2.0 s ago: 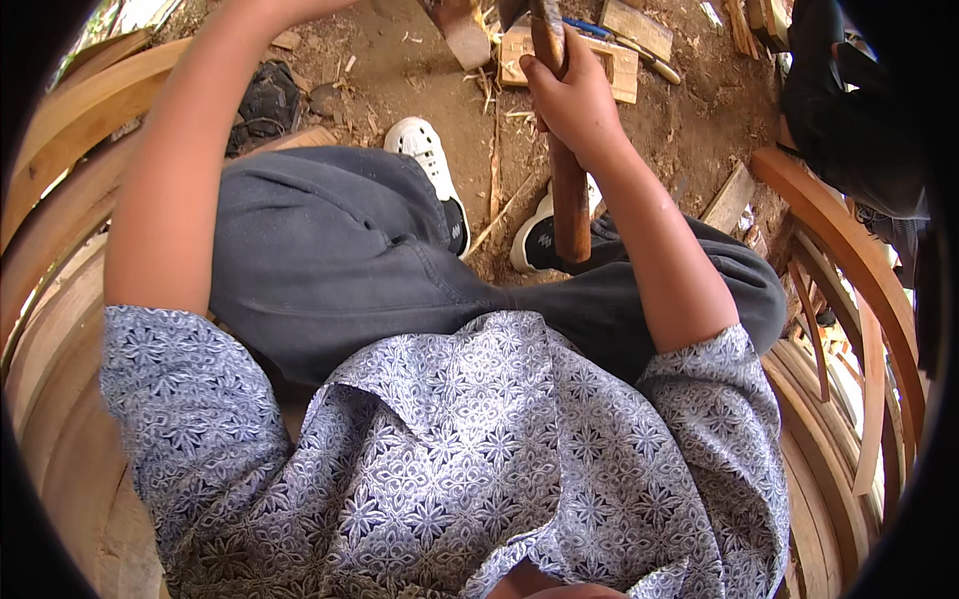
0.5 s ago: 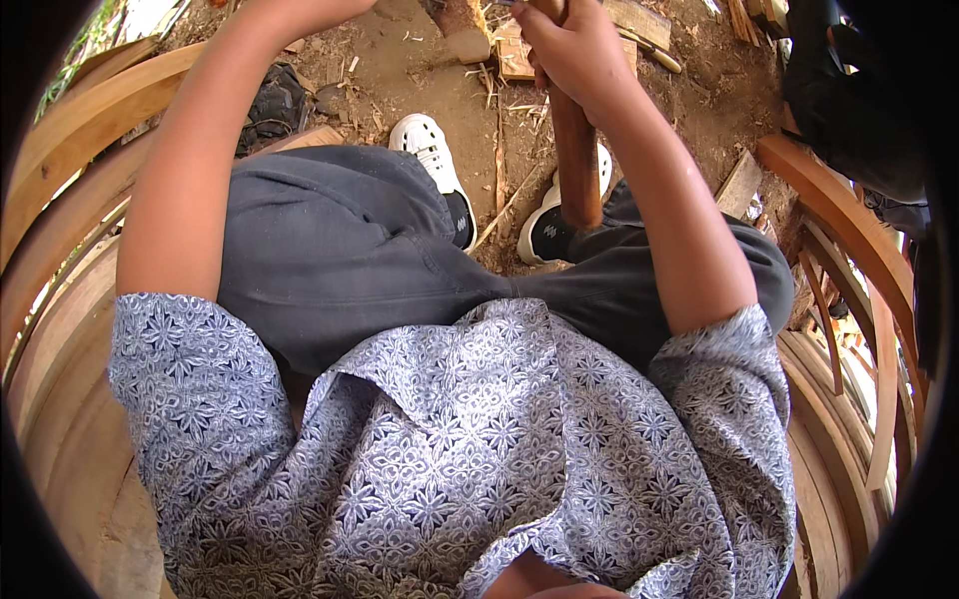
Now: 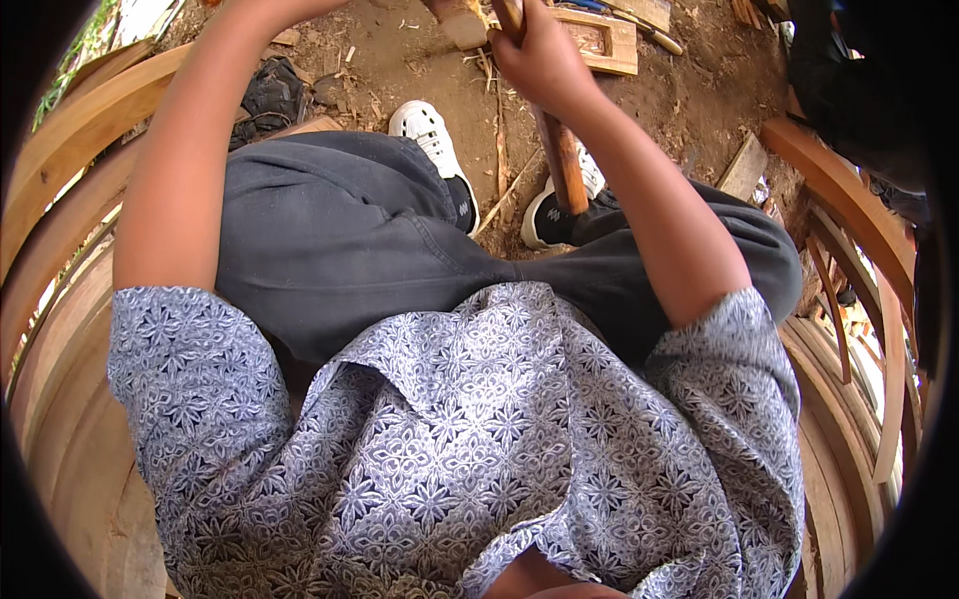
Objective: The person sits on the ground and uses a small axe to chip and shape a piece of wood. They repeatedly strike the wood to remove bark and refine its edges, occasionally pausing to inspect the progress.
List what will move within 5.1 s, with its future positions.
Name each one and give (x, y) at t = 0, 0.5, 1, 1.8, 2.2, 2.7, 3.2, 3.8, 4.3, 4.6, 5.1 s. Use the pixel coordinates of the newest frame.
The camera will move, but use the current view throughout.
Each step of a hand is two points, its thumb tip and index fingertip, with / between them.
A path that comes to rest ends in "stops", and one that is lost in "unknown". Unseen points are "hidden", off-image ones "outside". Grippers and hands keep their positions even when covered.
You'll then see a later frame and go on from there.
small axe with wooden handle: (536, 75) (542, 68) (544, 74) (535, 90) (511, 70) (522, 44) (544, 45) (515, 72) (518, 75) (506, 52) (523, 77)
curved wood piece with bark: (454, 13) (455, 10) (448, 1) outside outside outside outside outside outside outside outside
right hand: (506, 5)/outside (506, 43)/(504, 15) (496, 33)/(503, 17) (502, 39)/(491, 37) (480, 67)/(489, 53) (481, 45)/(491, 48) (505, 36)/(515, 46) (479, 70)/(497, 79) (489, 57)/(505, 76) (471, 56)/(489, 66) (490, 74)/(508, 85)

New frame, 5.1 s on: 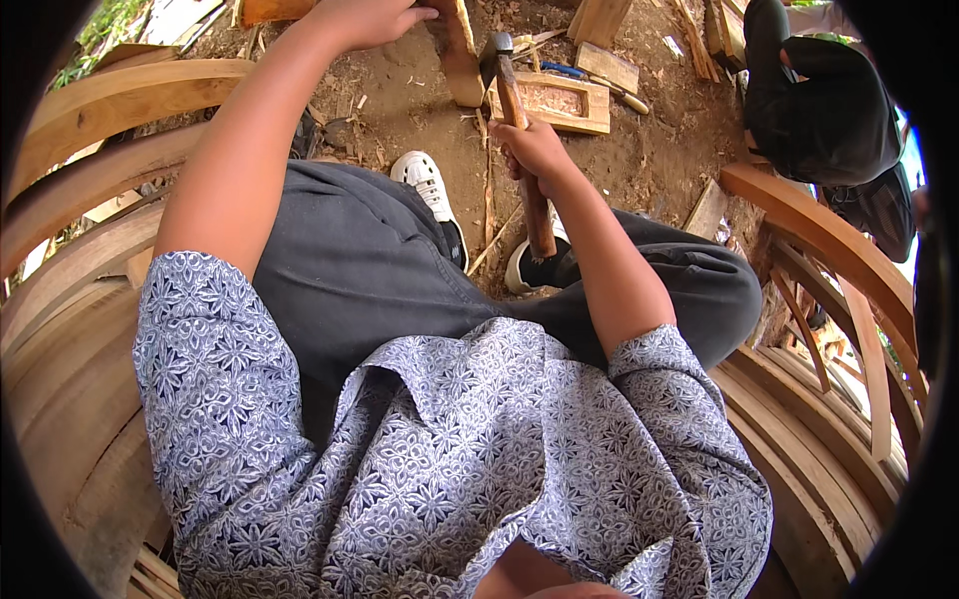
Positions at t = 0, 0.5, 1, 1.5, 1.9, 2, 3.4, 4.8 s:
small axe with wooden handle: (518, 132) (512, 136) (542, 60) (538, 74) (527, 128) (530, 114) (545, 72) (522, 109)
curved wood piece with bark: (456, 39) (456, 49) (447, 59) (445, 58) (448, 56) (449, 58) (449, 72) (459, 24)
left hand: (424, 15)/outside (433, 6)/outside (418, 6)/outside (411, 9)/outside (427, 11)/outside (423, 10)/outside (416, 12)/outside outside
right hand: (491, 127)/(505, 139) (488, 128)/(501, 141) (496, 61)/(505, 79) (502, 57)/(518, 80) (499, 106)/(510, 120) (504, 91)/(514, 108) (507, 61)/(508, 78) (512, 136)/(513, 145)

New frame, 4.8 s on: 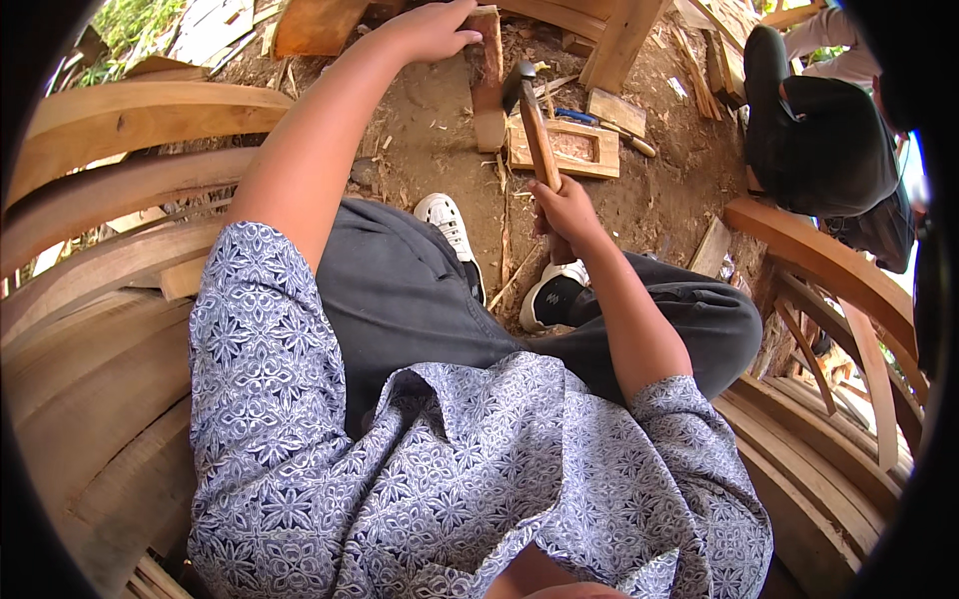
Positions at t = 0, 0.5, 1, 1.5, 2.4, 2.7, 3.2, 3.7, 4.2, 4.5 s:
small axe with wooden handle: (541, 154) (537, 160) (532, 156) (534, 157) (499, 153) (502, 147) (507, 147) (513, 170) (512, 162) (501, 160)
curved wood piece with bark: (485, 72) (484, 78) (480, 75) (481, 77) (441, 74) (450, 66) (449, 69) (456, 79) (439, 83) (445, 76)
left hand: (476, 36)/(463, 16) (476, 43)/(460, 23) (469, 38)/(458, 18) (471, 41)/(454, 20) (421, 27)/(403, 9) (441, 26)/(421, 7) (435, 32)/(415, 12) (444, 37)/(425, 17) (399, 43)/(387, 19) (418, 39)/(402, 18)
right hand: (532, 181)/(532, 189) (522, 190)/(532, 197) (518, 186)/(526, 190) (519, 192)/(525, 196) (479, 183)/(488, 187) (485, 180)/(494, 183) (495, 180)/(504, 180) (495, 195)/(506, 195) (495, 199)/(505, 202) (483, 190)/(496, 196)

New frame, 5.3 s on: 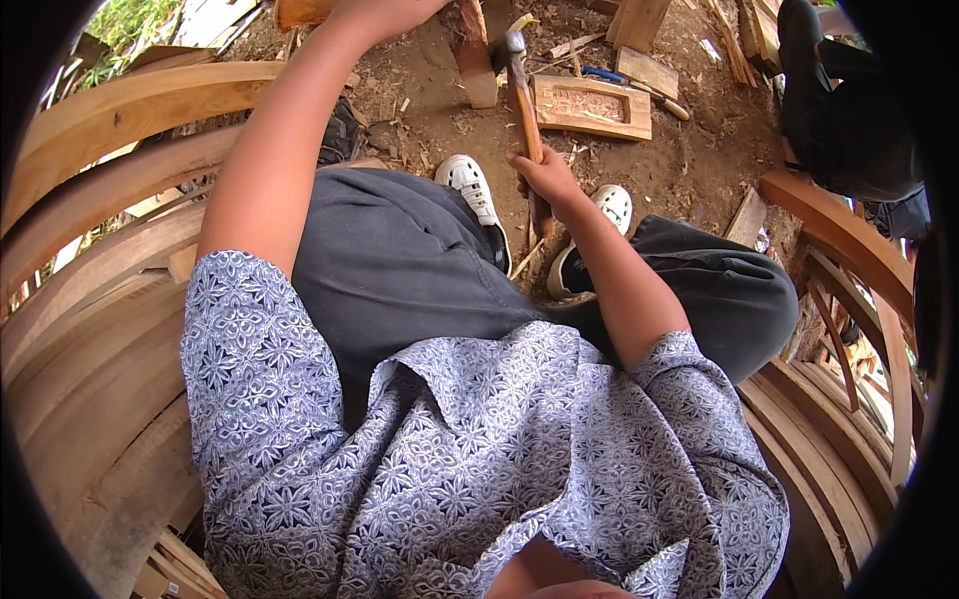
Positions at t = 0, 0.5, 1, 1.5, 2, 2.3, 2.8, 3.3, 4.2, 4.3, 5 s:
small axe with wooden handle: (529, 129) (527, 118) (618, 18) (547, 130) (553, 129) (567, 154) (543, 130) (559, 136) (540, 158) (539, 155) (526, 113)
curved wood piece with bark: (472, 37) (466, 35) (465, 46) (473, 49) (471, 52) (411, 61) (470, 48) (484, 46) (438, 44) stops
left hand: outside outside outside outside outside (340, 37)/(321, 29) (450, 0)/outside outside (385, 10)/(366, 0) (372, 14)/(353, 5) (376, 13)/(356, 16)
right hand: (508, 157)/(514, 159) (504, 142)/(515, 149) (558, 43)/(568, 73) (530, 156)/(540, 163) (540, 155)/(552, 164) (546, 170)/(556, 181) (525, 155)/(540, 158) (539, 156)/(551, 168) (526, 179)/(539, 191) (526, 178)/(540, 190) (518, 97)/(510, 120)

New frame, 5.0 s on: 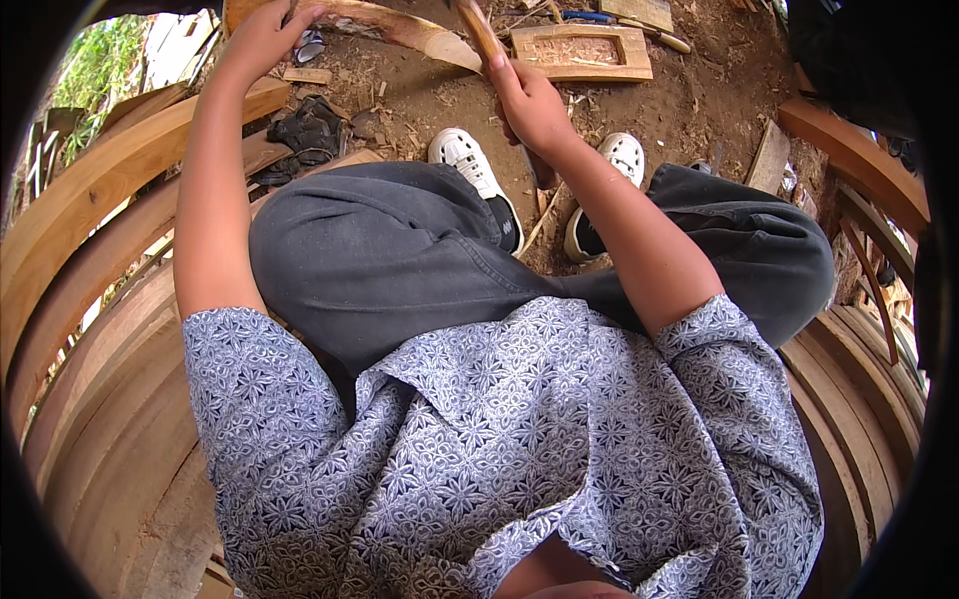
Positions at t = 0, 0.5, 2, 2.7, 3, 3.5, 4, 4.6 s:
small axe with wooden handle: (505, 75) (518, 82) (513, 81) (508, 83) (516, 93) (529, 98) (528, 89) (525, 89)
right hand: (490, 60)/(492, 85) (513, 59)/(502, 91) (516, 55)/(501, 93) (503, 71)/(499, 103) (519, 71)/(506, 105) (533, 82)/(516, 117) (534, 71)/(517, 104) (529, 68)/(511, 103)

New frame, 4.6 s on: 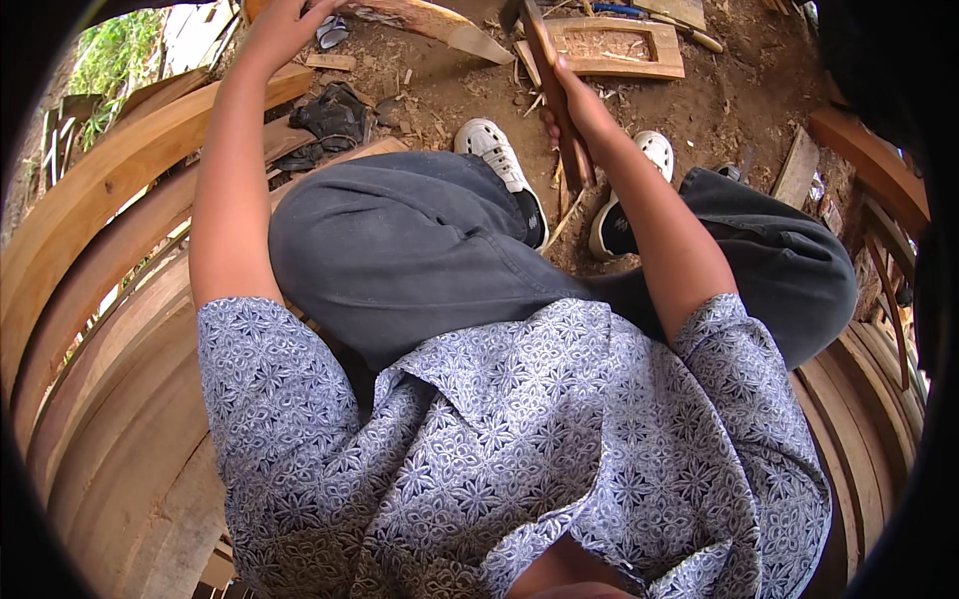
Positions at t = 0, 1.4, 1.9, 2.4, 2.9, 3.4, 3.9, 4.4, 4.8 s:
small axe with wooden handle: (553, 82) (544, 75) (559, 85) (568, 64) (760, 49) (838, 104) (800, 94) (822, 80) (820, 68)
curved wood piece with bark: (420, 18) (410, 16) (422, 6) (408, 20) outside (450, 60) outside outside outside
left hand: outside/(317, 2) (339, 5)/outside outside (331, 3)/outside outside (164, 27)/outside (147, 41)/(175, 14) (115, 56)/outside outside
right hand: (558, 61)/(539, 97) (547, 55)/(533, 91) (565, 71)/(545, 107) (548, 51)/(553, 64) outside (805, 45)/(766, 28) (756, 66)/(744, 38) (785, 73)/(779, 42) (785, 67)/(783, 52)

